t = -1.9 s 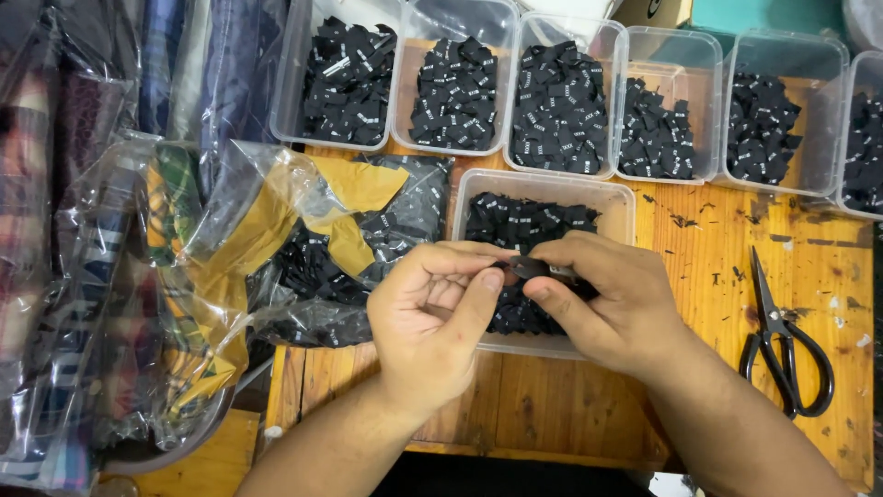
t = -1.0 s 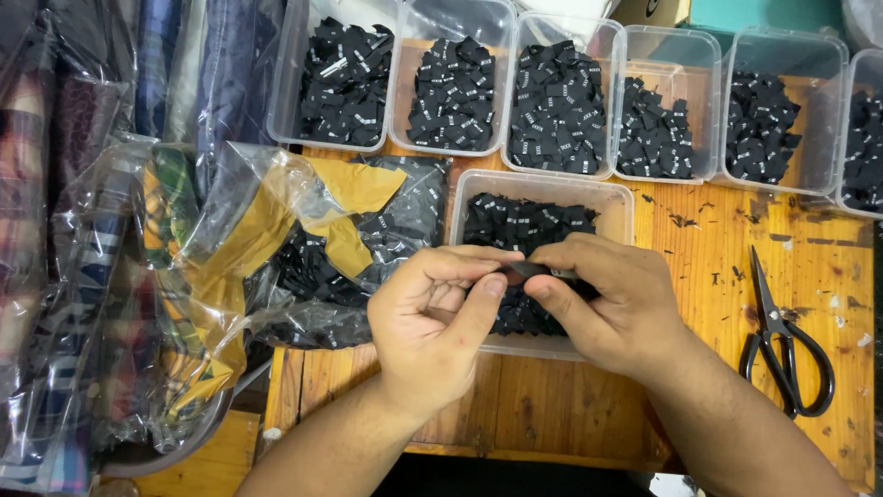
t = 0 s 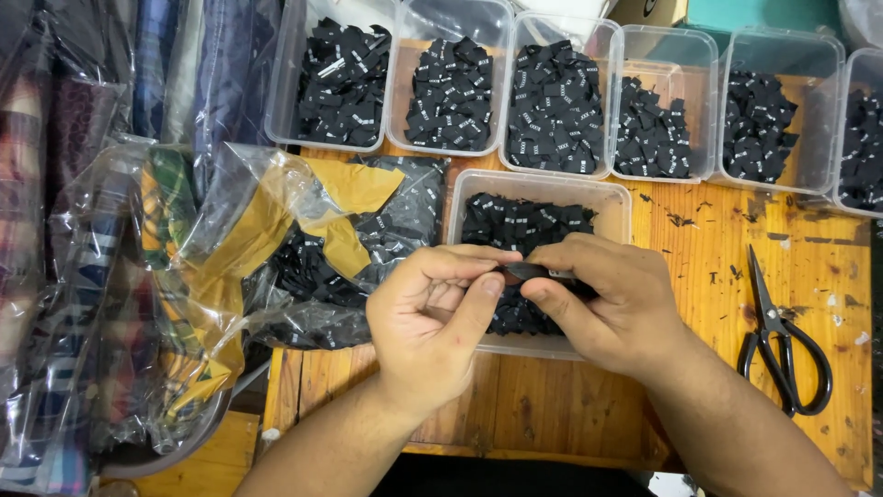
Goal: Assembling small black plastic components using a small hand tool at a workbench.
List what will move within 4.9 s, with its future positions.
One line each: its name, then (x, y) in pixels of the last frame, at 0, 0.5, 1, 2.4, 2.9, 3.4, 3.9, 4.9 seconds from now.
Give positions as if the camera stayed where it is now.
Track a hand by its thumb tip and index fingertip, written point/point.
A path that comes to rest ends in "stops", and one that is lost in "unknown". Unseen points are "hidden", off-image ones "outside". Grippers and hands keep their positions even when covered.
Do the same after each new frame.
right hand: (528, 287)/(526, 270) (531, 284)/(528, 275) (529, 290)/(525, 275) (522, 290)/(518, 276) (529, 283)/(523, 262) (519, 297)/(513, 282) stops

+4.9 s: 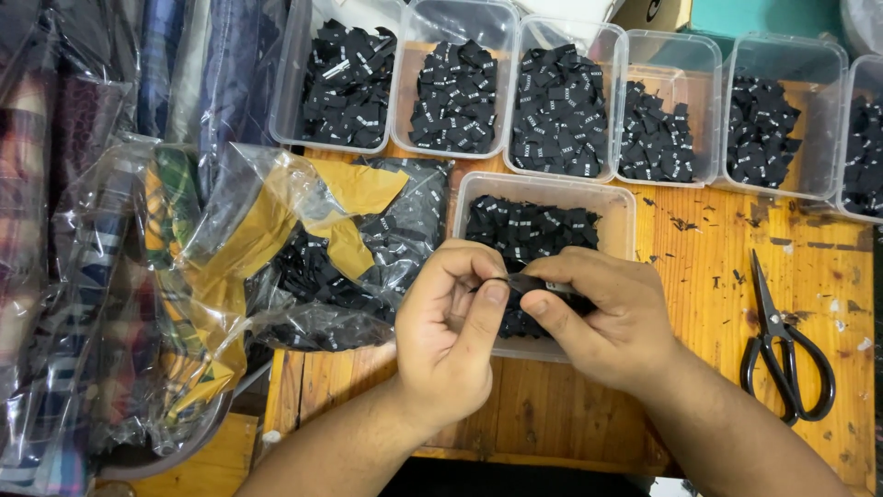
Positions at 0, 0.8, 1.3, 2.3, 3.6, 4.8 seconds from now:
small black thread snips: (552, 287) (555, 282) (569, 269) (604, 262) (595, 277) (563, 268)
small black fabric size label: (501, 279) (504, 277) (513, 272) (539, 288) (520, 281) (519, 275)
left hand: (494, 285)/(498, 281) (495, 283)/(496, 280) (504, 288)/(495, 262) (540, 301)/(531, 274) (516, 305)/(504, 264) (511, 283)/(515, 267)
right hand: (529, 299)/(521, 284) (536, 294)/(527, 279) (551, 282)/(540, 264) (561, 273)/(563, 290) (549, 291)/(546, 283) (566, 285)/(540, 270)

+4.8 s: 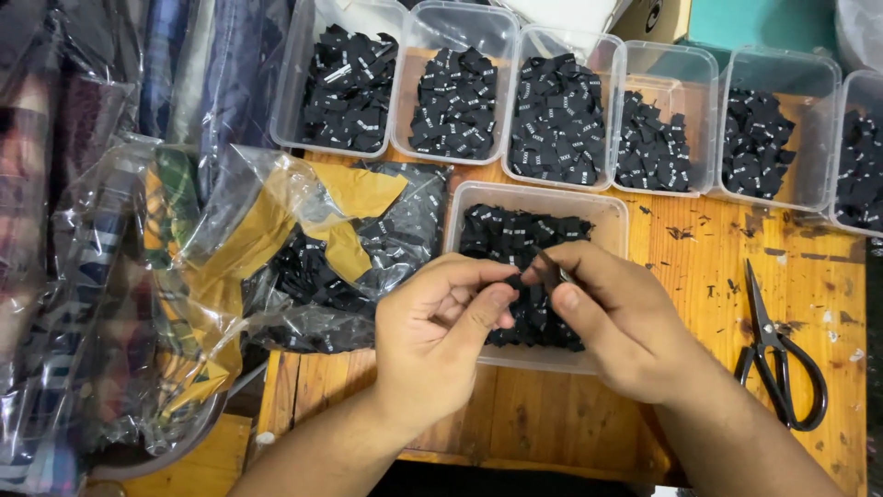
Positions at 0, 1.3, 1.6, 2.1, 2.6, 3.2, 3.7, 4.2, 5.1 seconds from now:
small black thread snips: (559, 275) (542, 293) (541, 293) (542, 293) (541, 294) (543, 291) (544, 294) (543, 295) (594, 277)
small black fabric size label: (515, 282) (501, 278) (502, 278) (503, 279) (504, 278) (503, 278) (508, 283) (510, 284) (531, 288)
right hand: (561, 292)/(536, 277) (535, 314)/(525, 301) (535, 310)/(524, 305) (534, 310)/(523, 305) (535, 311)/(525, 305) (540, 310)/(533, 304) (538, 312)/(527, 304) (538, 311)/(530, 305) (553, 292)/(550, 276)

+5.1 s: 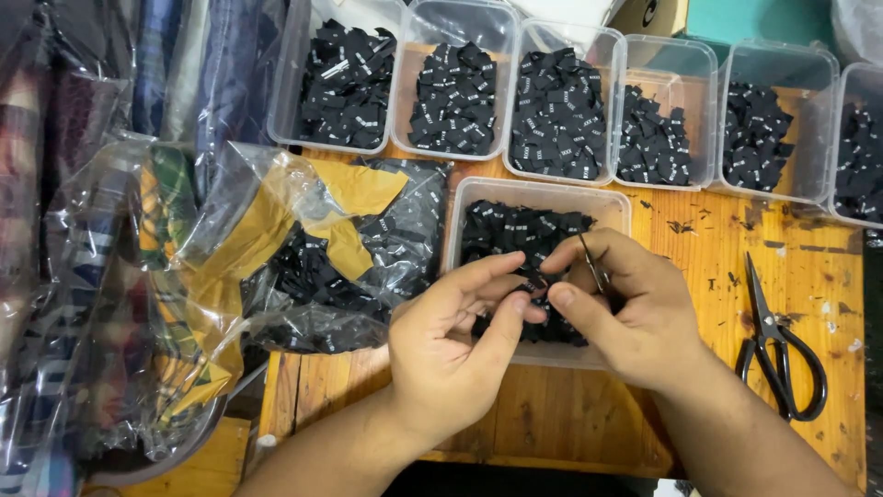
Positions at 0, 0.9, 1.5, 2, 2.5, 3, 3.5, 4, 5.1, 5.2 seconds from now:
small black thread snips: (597, 272) (608, 270) (623, 238) (642, 162) (581, 240) (502, 314) (521, 282) (503, 313) (494, 311) (489, 308)
small black fabric size label: (535, 284) (538, 278) (579, 231) hidden hidden hidden hidden hidden hidden hidden
left hand: (522, 298)/(518, 259) (521, 300)/(517, 288) (520, 293)/(513, 268) (489, 279)/(486, 266) (399, 280)/(400, 248) (385, 293)/(387, 250) (398, 284)/(407, 256) (392, 281)/(398, 253) (380, 270)/(384, 243) (374, 268)/(381, 241)
right hand: (557, 289)/(553, 273) (561, 277)/(557, 262) (577, 233)/(574, 242) (614, 167)/(621, 129) (573, 240)/(551, 221) (526, 320)/(483, 282) (537, 291)/(539, 278) (524, 324)/(493, 270) (514, 318)/(475, 283) (514, 315)/(487, 286)

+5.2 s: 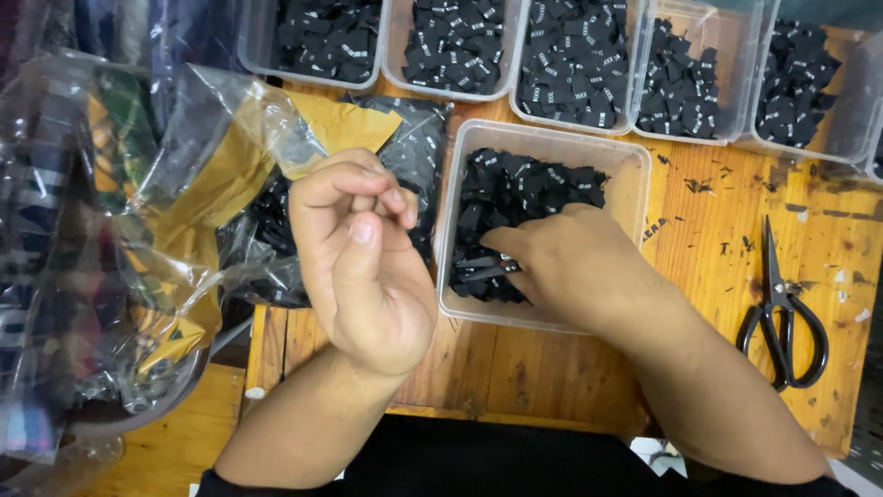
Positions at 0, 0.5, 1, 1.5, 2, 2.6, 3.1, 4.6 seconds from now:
small black thread snips: (491, 268) (589, 208) (604, 211) (601, 215) (617, 220) (616, 239) (625, 231) (674, 182)
small black fabric size label: hidden (523, 218) (532, 222) (529, 223) (525, 218) (547, 238) (549, 235) (611, 187)
left hand: (365, 220)/(375, 189) (482, 212)/(473, 192) (524, 225)/(521, 215) (511, 226)/(503, 217) (511, 231)/(490, 209) (546, 263)/(528, 223) (544, 266)/(538, 227) (509, 183)/(523, 176)
right hand: (517, 276)/(489, 245) (537, 219)/(542, 218) (544, 228)/(536, 223) (551, 226)/(544, 238) (566, 230)/(555, 210) (559, 246)/(566, 254) (564, 237)/(563, 243) (642, 174)/(596, 180)

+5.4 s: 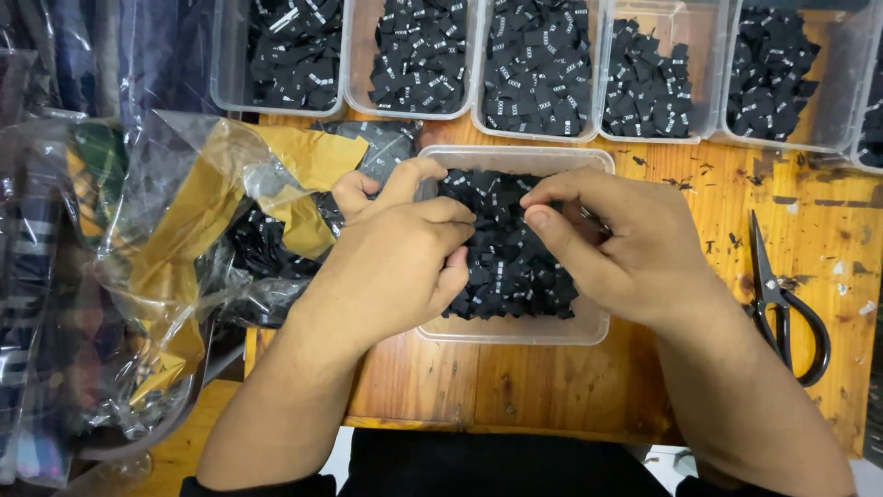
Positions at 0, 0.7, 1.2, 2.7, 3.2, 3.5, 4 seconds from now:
small black thread snips: (590, 221) (645, 139) (668, 109) (491, 258) (479, 248) (481, 247) (517, 279)
square clear plastic tub of black labels: (515, 244) (498, 248) (495, 251) (503, 254) (505, 249) (509, 250) (516, 254)
small black fabric size label: (526, 211) (585, 125) hidden hidden hidden hidden hidden
left hand: (461, 248)/(466, 244) (453, 212)/(458, 218) (441, 194)/(453, 187) (434, 180)/(447, 169) (429, 187)/(450, 168) (431, 181)/(451, 171) (459, 199)/(471, 190)
right hand: (537, 215)/(529, 208) (586, 130)/(586, 125) (616, 105)/(614, 68) (486, 272)/(525, 254) (489, 257)/(459, 181) (499, 259)/(478, 183) (495, 272)/(475, 222)

